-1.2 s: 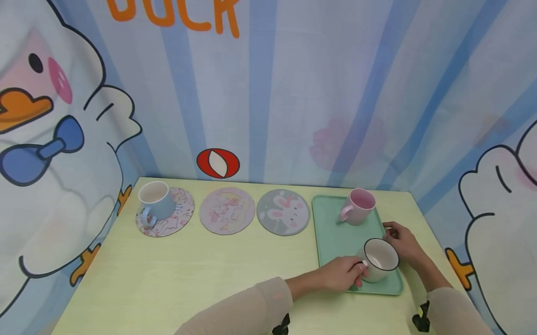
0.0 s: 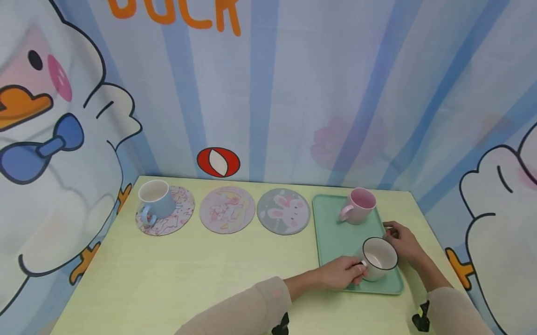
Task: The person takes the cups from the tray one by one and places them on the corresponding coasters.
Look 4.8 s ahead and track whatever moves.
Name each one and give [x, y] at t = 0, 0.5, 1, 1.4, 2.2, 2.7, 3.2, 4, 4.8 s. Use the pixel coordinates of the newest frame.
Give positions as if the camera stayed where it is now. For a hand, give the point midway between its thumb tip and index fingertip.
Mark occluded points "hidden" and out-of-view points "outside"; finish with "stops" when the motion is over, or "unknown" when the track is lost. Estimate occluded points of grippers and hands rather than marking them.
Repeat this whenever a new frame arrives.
white mug with black rim and handle: [377, 259] [376, 258] [366, 243] [357, 232] [337, 221] [322, 218] [306, 207] [298, 202] [285, 197]
left hand: [356, 264] [355, 262] [344, 248] [337, 238] [318, 229] [305, 225] [291, 217] [284, 212] [272, 207]

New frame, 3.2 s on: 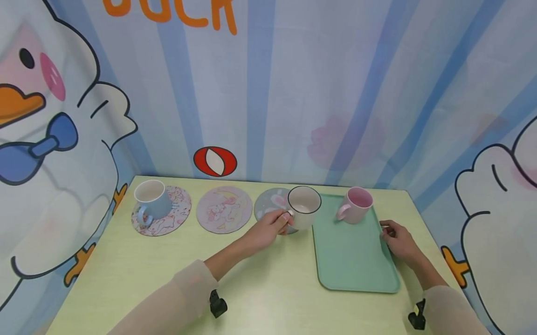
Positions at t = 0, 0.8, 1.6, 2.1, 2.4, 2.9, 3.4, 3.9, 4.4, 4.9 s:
white mug with black rim and handle: [303, 207] [295, 201] [282, 196] [269, 194] [262, 189] [248, 183] [233, 179] [225, 183] [222, 188] [222, 193]
left hand: [288, 217] [281, 211] [269, 207] [258, 204] [251, 200] [239, 195] [227, 191] [220, 193] [217, 197] [218, 201]

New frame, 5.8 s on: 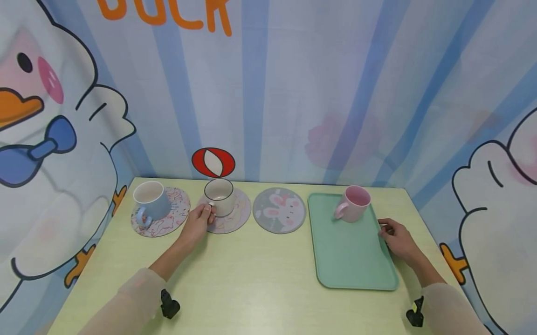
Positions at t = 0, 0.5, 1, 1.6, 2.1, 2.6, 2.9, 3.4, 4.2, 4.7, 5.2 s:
left hand: [216, 205] [216, 206] [216, 206] [216, 206] [217, 205] [209, 200] [203, 198] [201, 194] [217, 185] [227, 184] [240, 184]

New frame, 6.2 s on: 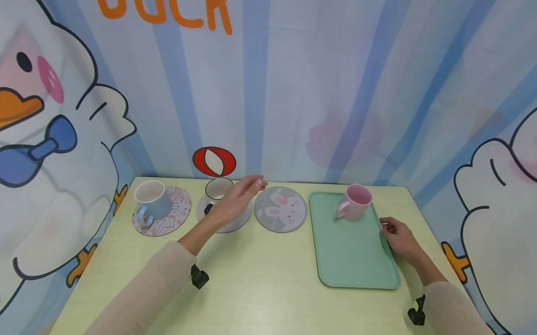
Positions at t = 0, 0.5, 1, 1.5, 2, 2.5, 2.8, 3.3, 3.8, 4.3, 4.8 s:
left hand: [263, 180] [273, 176] [283, 179] [290, 183] [297, 190] [310, 191] [312, 192] [316, 193] [323, 197] [333, 197] [338, 198]

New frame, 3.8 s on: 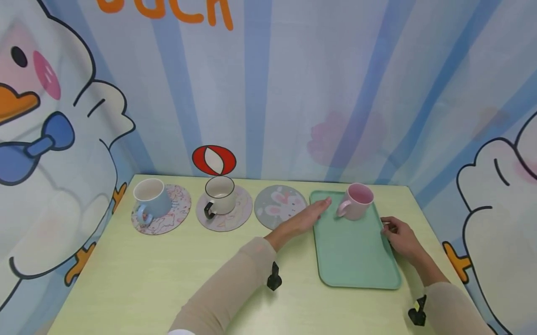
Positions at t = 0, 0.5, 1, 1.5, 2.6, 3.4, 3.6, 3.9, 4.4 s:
pink mug: [357, 201] [357, 201] [357, 201] [352, 205] [348, 214] [347, 215] [347, 214] [348, 214] [352, 208]
left hand: [324, 196] [334, 196] [339, 197] [333, 210] [335, 220] [334, 218] [333, 217] [332, 215] [337, 210]

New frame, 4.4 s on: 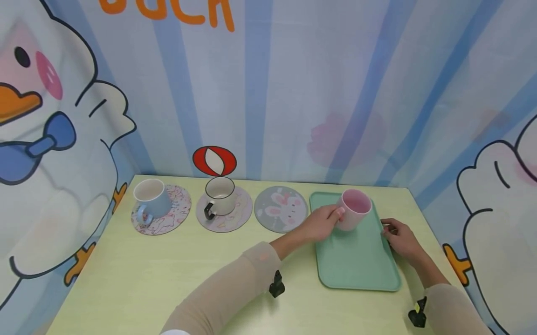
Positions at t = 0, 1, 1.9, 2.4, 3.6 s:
pink mug: [352, 209] [334, 194] [309, 187] [295, 190] [283, 195]
left hand: [337, 211] [320, 200] [297, 193] [286, 194] [276, 198]

